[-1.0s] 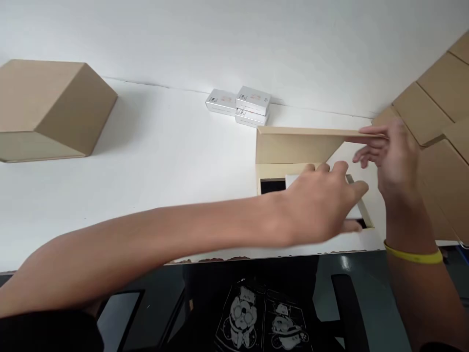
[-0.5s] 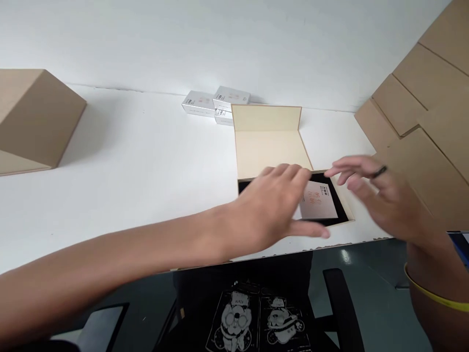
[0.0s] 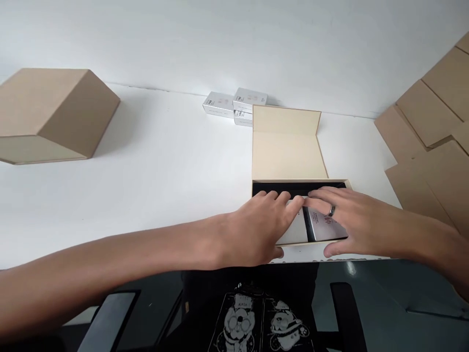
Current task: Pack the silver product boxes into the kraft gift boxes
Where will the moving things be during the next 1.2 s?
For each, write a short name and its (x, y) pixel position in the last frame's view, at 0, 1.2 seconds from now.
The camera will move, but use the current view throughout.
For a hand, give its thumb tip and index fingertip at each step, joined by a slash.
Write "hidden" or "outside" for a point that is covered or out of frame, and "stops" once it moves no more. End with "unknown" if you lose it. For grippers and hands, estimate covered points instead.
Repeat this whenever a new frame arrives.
left hand: (280, 253)/(296, 209) (292, 265)/(302, 226)
right hand: (320, 251)/(301, 207) (322, 244)/(316, 232)

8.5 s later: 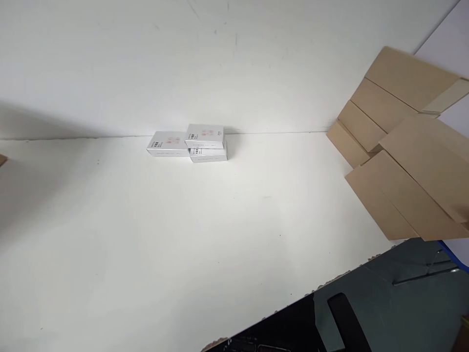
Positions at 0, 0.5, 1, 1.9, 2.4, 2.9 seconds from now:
kraft gift box with hinged lid: (434, 168) (361, 196) (238, 242) (252, 239) (245, 227) (242, 239)

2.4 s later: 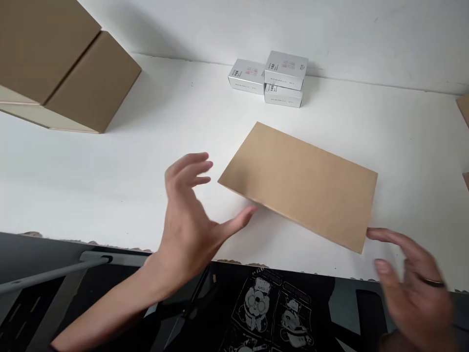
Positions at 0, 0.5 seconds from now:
left hand: (247, 213)/(220, 177) (259, 231)/(235, 229)
right hand: (373, 259)/(376, 234) (347, 249)/(372, 234)

